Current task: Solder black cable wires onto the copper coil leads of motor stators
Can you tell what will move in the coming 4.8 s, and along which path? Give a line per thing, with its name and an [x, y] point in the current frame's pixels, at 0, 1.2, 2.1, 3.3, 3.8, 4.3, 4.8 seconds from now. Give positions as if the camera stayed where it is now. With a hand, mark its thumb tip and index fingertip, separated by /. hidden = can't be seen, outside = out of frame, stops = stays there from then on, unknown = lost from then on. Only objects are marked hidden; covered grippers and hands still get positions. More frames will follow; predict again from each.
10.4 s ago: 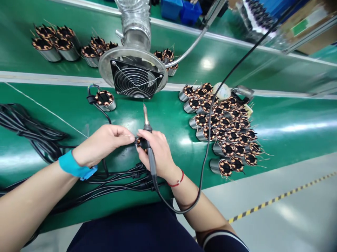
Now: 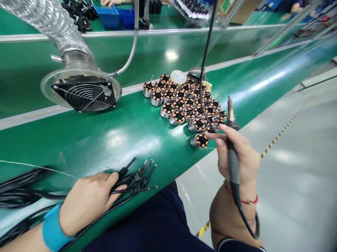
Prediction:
soldering iron: [233, 155] [137, 129] [132, 138] [131, 138] [132, 135] [135, 134] [152, 125]
copper-wound motor stator: [177, 118] [134, 129] [123, 140] [123, 141] [124, 138] [127, 136] [131, 132]
bundle of black power cables: [112, 190] [102, 196] stops
thin silver solder wire: [39, 167] outside outside outside stops
left hand: [121, 184]/[110, 187] [94, 152]/[98, 154] [110, 146]/[105, 151] [109, 140]/[108, 146] [117, 141]/[117, 145] [123, 153]/[123, 155] [116, 162]/[113, 166]
right hand: [215, 141]/[218, 125] [133, 131]/[128, 126] [122, 148]/[119, 132] [123, 149]/[117, 132] [123, 147]/[120, 128] [127, 143]/[123, 126] [143, 129]/[139, 114]

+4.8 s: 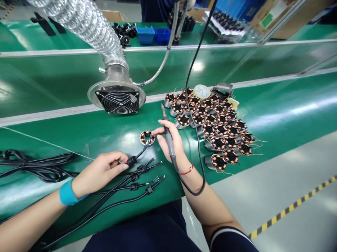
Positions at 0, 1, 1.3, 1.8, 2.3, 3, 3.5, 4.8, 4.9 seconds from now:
soldering iron: [168, 137] [164, 143] [162, 145] [155, 146] [163, 153] [160, 154] [160, 155] [158, 148] [157, 147]
black power cable: [131, 161] [133, 156] [133, 156] [121, 148] [122, 139] stops
thin silver solder wire: [47, 142] [47, 142] [47, 142] [47, 142] [66, 117] [84, 117] [85, 116] [72, 118] [69, 120]
left hand: [129, 164]/[125, 166] [145, 140]/[140, 141] [144, 145]/[141, 147] [137, 145]/[135, 151] [134, 138]/[134, 143] stops
right hand: [159, 138]/[157, 124] [147, 148]/[152, 129] [146, 151]/[150, 133] [140, 144]/[148, 132] [154, 151]/[153, 140] [153, 155]/[150, 146] [153, 155]/[150, 146] [151, 148]/[152, 132] [148, 145]/[146, 131]

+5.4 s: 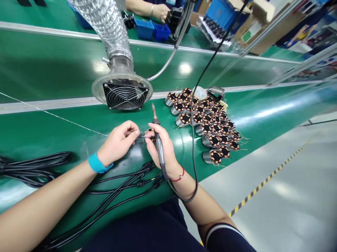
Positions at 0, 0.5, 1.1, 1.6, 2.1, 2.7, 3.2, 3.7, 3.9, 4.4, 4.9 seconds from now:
soldering iron: [158, 141] [163, 140] [174, 161] [177, 165] [176, 165] [175, 163] [174, 163] [173, 161] [171, 162] [163, 145] [161, 143]
black power cable: [128, 134] [129, 138] [132, 140] stops
thin silver solder wire: [57, 116] [58, 114] [80, 119] [92, 127] [94, 127] [94, 128] [94, 129] [94, 128] [94, 128] [89, 126] [84, 115]
left hand: [140, 132]/[137, 135] [143, 136]/[143, 140] [141, 138]/[141, 141] [141, 138]/[141, 141] [141, 138]/[142, 140] [141, 136]/[141, 139] [141, 137]/[142, 138] [142, 136]/[142, 139] [141, 136]/[142, 139] [142, 136]/[142, 138] [144, 139]/[147, 140]
right hand: [148, 140]/[147, 125] [150, 138]/[154, 123] [165, 158]/[166, 146] [166, 162]/[165, 154] [165, 162]/[165, 154] [165, 160]/[165, 152] [164, 161]/[165, 151] [163, 159]/[166, 148] [161, 160]/[165, 146] [155, 143]/[154, 129] [152, 141]/[152, 127]

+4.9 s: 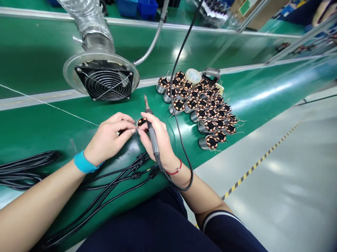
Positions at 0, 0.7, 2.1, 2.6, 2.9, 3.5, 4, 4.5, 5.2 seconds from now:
soldering iron: [152, 132] [149, 129] [165, 160] [166, 160] [166, 160] [161, 160] [156, 155] [166, 136] [151, 129]
black power cable: [121, 132] [121, 130] [122, 133] [123, 133] [123, 132] [123, 132] [123, 132] [123, 132] [114, 138]
thin silver solder wire: [52, 106] [49, 113] [67, 115] [67, 115] [67, 115] [66, 114] [65, 114] [58, 112] [33, 133]
left hand: [133, 129]/[137, 130] [130, 129]/[131, 131] [129, 132]/[131, 135] [129, 131]/[131, 134] [129, 132]/[132, 134] [130, 131]/[132, 133] [129, 130]/[132, 133] [130, 130]/[132, 132] [131, 129]/[124, 134]
right hand: [142, 131]/[140, 115] [143, 129]/[137, 116] [154, 157]/[157, 151] [154, 156]/[157, 150] [154, 157]/[157, 150] [149, 157]/[151, 152] [145, 154]/[145, 147] [155, 134]/[150, 120] [140, 137]/[138, 120]

